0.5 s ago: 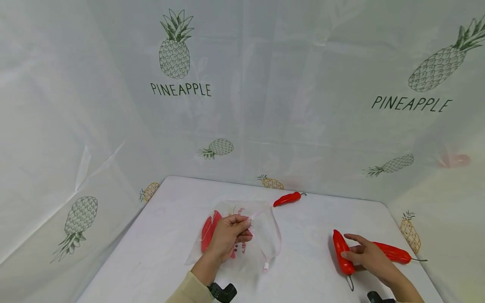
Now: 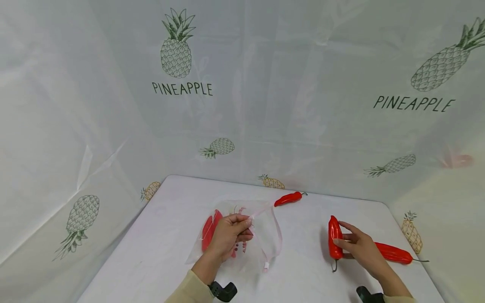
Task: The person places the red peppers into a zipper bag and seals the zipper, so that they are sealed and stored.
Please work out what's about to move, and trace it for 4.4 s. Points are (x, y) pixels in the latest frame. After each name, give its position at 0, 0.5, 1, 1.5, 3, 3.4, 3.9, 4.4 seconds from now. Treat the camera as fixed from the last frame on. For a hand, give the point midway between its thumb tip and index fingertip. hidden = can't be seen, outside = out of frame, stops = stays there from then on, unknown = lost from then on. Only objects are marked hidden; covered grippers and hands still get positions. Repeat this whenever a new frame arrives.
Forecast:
red pepper: (335, 238) (325, 230) (312, 223) (306, 216) (269, 227) (266, 229) (244, 240) (244, 240)
right hand: (340, 235) (330, 227) (318, 220) (311, 213) (272, 224) stops

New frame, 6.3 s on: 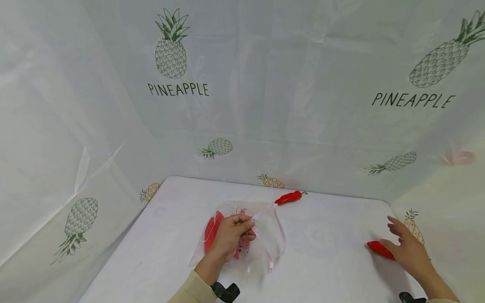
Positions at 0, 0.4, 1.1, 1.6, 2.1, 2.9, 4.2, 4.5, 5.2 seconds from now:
red pepper: (387, 251) (389, 251) (381, 248) (361, 241) (346, 237) (338, 219) (315, 219) (311, 219) (297, 224)
right hand: (391, 230) (402, 242) (397, 250) (372, 245) (352, 235) (348, 216) (324, 217) (319, 216) (303, 219)

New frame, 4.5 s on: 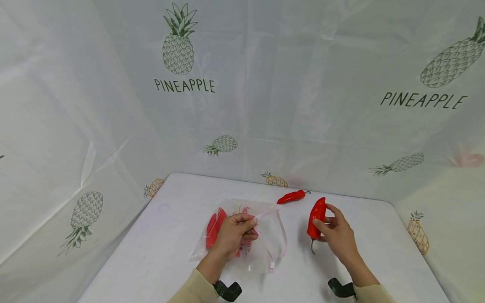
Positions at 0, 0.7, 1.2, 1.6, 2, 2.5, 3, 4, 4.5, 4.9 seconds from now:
red pepper: (316, 219) (302, 223) (289, 234) (279, 239) (276, 240) (275, 231) (270, 226) (268, 226) (248, 231) (248, 231)
left hand: (258, 222) (257, 221) (257, 220) (259, 221) (260, 223) (266, 230) (261, 224) stops
right hand: (324, 216) (307, 219) (290, 229) (279, 235) (275, 236) (277, 226) stops

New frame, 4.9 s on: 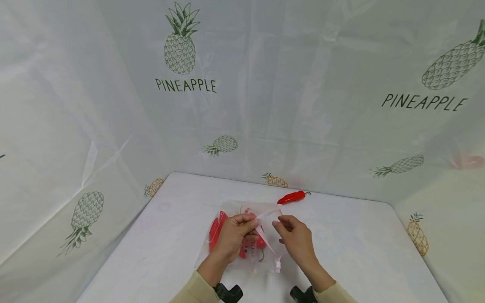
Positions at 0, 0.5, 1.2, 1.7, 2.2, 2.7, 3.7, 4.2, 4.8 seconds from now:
red pepper: (292, 197) (292, 197) (292, 197) (292, 196) (289, 196) (291, 201) (289, 200) (292, 202) (297, 208)
right hand: (277, 223) (296, 206) (302, 197) (301, 194) (296, 196) (298, 199) (295, 194) (297, 196) (301, 200)

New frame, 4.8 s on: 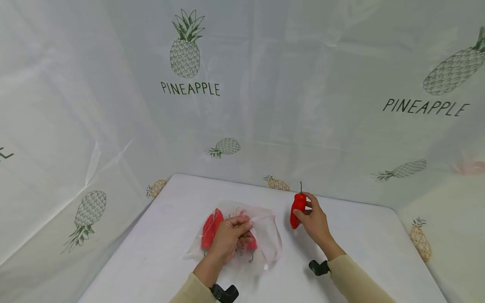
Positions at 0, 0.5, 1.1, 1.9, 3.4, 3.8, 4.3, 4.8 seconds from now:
red pepper: (298, 210) (297, 219) (292, 229) (282, 248) (274, 238) (271, 237) (265, 237) hidden
left hand: (253, 226) (253, 225) (251, 223) (251, 221) (262, 230) (263, 230) (260, 225) (258, 226)
right hand: (303, 204) (303, 211) (295, 220) (278, 238) (275, 226) (272, 226) stops

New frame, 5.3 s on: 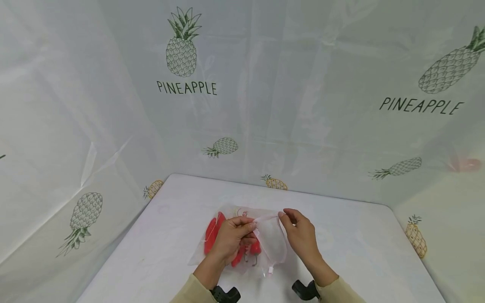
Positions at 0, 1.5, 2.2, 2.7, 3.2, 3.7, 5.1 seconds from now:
clear zipper bag: (243, 240) (242, 246) (241, 246) (246, 242) (262, 226) (266, 218) (265, 223)
left hand: (258, 227) (271, 249) (268, 288) (280, 301) (260, 269) (237, 242) (231, 251)
right hand: (283, 215) (282, 223) (285, 219) (286, 214) (307, 219) (315, 243) (307, 253)

